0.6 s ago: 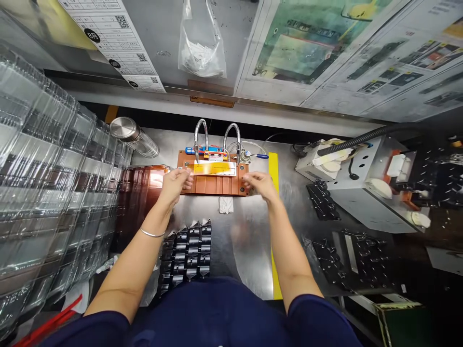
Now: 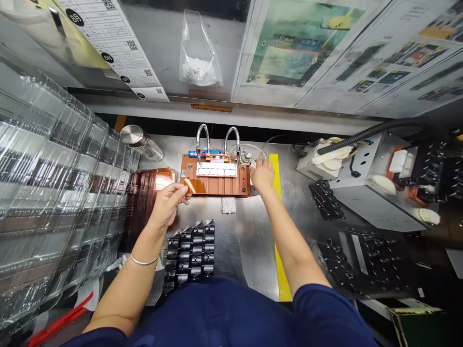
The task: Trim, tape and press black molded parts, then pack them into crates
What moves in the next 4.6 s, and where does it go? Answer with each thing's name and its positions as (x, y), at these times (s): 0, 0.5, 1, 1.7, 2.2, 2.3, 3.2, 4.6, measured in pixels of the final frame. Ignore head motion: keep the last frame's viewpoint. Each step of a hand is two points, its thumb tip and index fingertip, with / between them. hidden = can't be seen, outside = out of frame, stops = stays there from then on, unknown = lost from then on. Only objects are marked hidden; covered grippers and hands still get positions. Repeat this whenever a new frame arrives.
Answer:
amber tape strip: (195, 185) (205, 185) (218, 170) (218, 171) (217, 171) (216, 171) (216, 171) hidden
black molded part: (209, 249) (209, 249) (209, 249) (209, 249) (209, 249) (209, 249) (219, 184) (218, 193)
left hand: (190, 187)/(187, 189) (189, 187)/(186, 190) (200, 170)/(195, 173) (198, 171)/(195, 173) (199, 173)/(196, 174) (197, 174)/(195, 176) (206, 193)/(210, 188) (201, 204)/(193, 192)
right hand: (249, 165)/(252, 162) (224, 185)/(224, 189) (235, 172)/(239, 177) (236, 173)/(239, 177) (235, 176)/(240, 182) (230, 192)/(234, 194) (219, 194)/(214, 187) (233, 208)/(236, 191)

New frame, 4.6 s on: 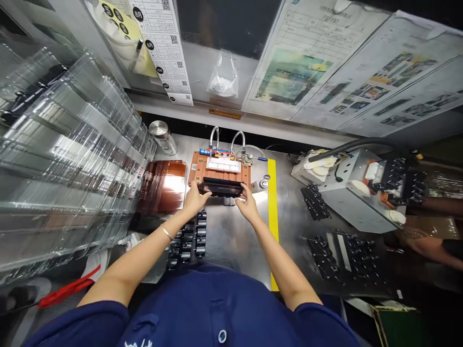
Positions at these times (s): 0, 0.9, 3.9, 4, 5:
right hand: (235, 197)/(238, 183) (182, 225)/(181, 217) unknown

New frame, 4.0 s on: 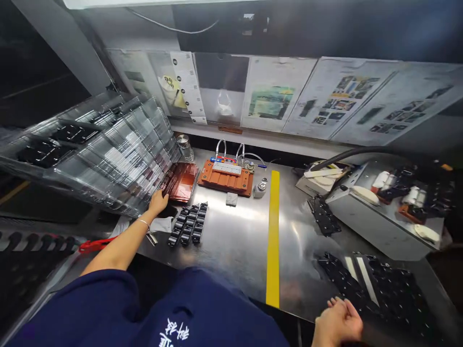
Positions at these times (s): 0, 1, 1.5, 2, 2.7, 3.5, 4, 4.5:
left hand: (167, 194)/(163, 190) (175, 190)/(173, 189) (168, 188)/(168, 188) (171, 190)/(170, 188) (169, 185)/(172, 186) (169, 182)/(165, 178) (170, 186)/(169, 182) (155, 193)/(159, 193)
right hand: (333, 291)/(336, 287) (184, 185)/(186, 187) (182, 189)/(183, 192) (182, 179)/(185, 180) (184, 170)/(184, 165) unknown

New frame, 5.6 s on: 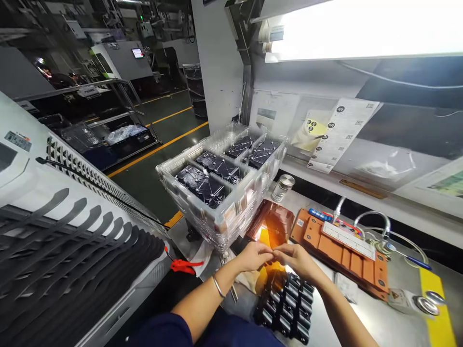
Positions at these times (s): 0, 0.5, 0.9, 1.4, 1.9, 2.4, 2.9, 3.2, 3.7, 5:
amber tape strip: (271, 265) (278, 259) (389, 309) (390, 320) (359, 256) (386, 250) (369, 255) (374, 259) (347, 255) (353, 242)
left hand: (272, 257)/(277, 259) (266, 242)/(266, 244) (259, 227)/(260, 229) (321, 266)/(315, 252) (344, 243)/(331, 241) (364, 243)/(349, 240) (359, 256)/(345, 252) (362, 257)/(346, 253) (357, 254)/(341, 251) (334, 233)/(323, 228)
right hand: (274, 252)/(271, 260) (299, 253)/(297, 257) (420, 331)/(415, 332) (403, 331)/(387, 326) (387, 269)/(382, 271) (418, 267)/(413, 263) (404, 262)/(408, 261) (367, 269)/(353, 265) (352, 267)/(348, 267) (373, 260)/(378, 266)

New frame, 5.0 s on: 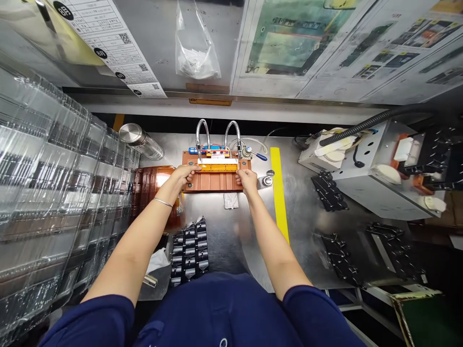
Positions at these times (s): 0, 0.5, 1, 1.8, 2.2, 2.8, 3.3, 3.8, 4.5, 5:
black molded part: (202, 245) (202, 245) (201, 247) (218, 178) (219, 185) (218, 184) (218, 184) (218, 184) (219, 179) (220, 170)
left hand: (205, 168)/(195, 168) (204, 170)/(195, 169) (192, 190)/(188, 192) (210, 188)/(212, 181) (207, 195)/(210, 191) (202, 170)/(196, 175) (203, 170)/(197, 173) (203, 169)/(197, 171) (215, 186)/(219, 181) (213, 179)/(219, 173)
right hand: (236, 171)/(239, 174) (234, 170)/(240, 174) (192, 255)/(198, 234) (229, 186)/(229, 176) (236, 188)/(238, 183) (238, 170)/(241, 176) (237, 171)/(242, 175) (235, 168)/(242, 174) (245, 167)/(244, 171) (261, 154)/(259, 155)

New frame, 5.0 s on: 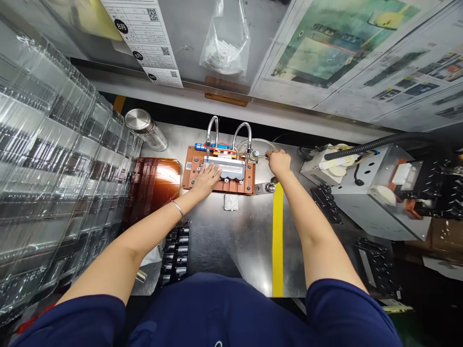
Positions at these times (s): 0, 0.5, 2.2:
black molded part: (225, 171) (224, 184) (161, 336)
left hand: (217, 179)/(223, 173) (209, 188)/(199, 176) outside/(135, 337)

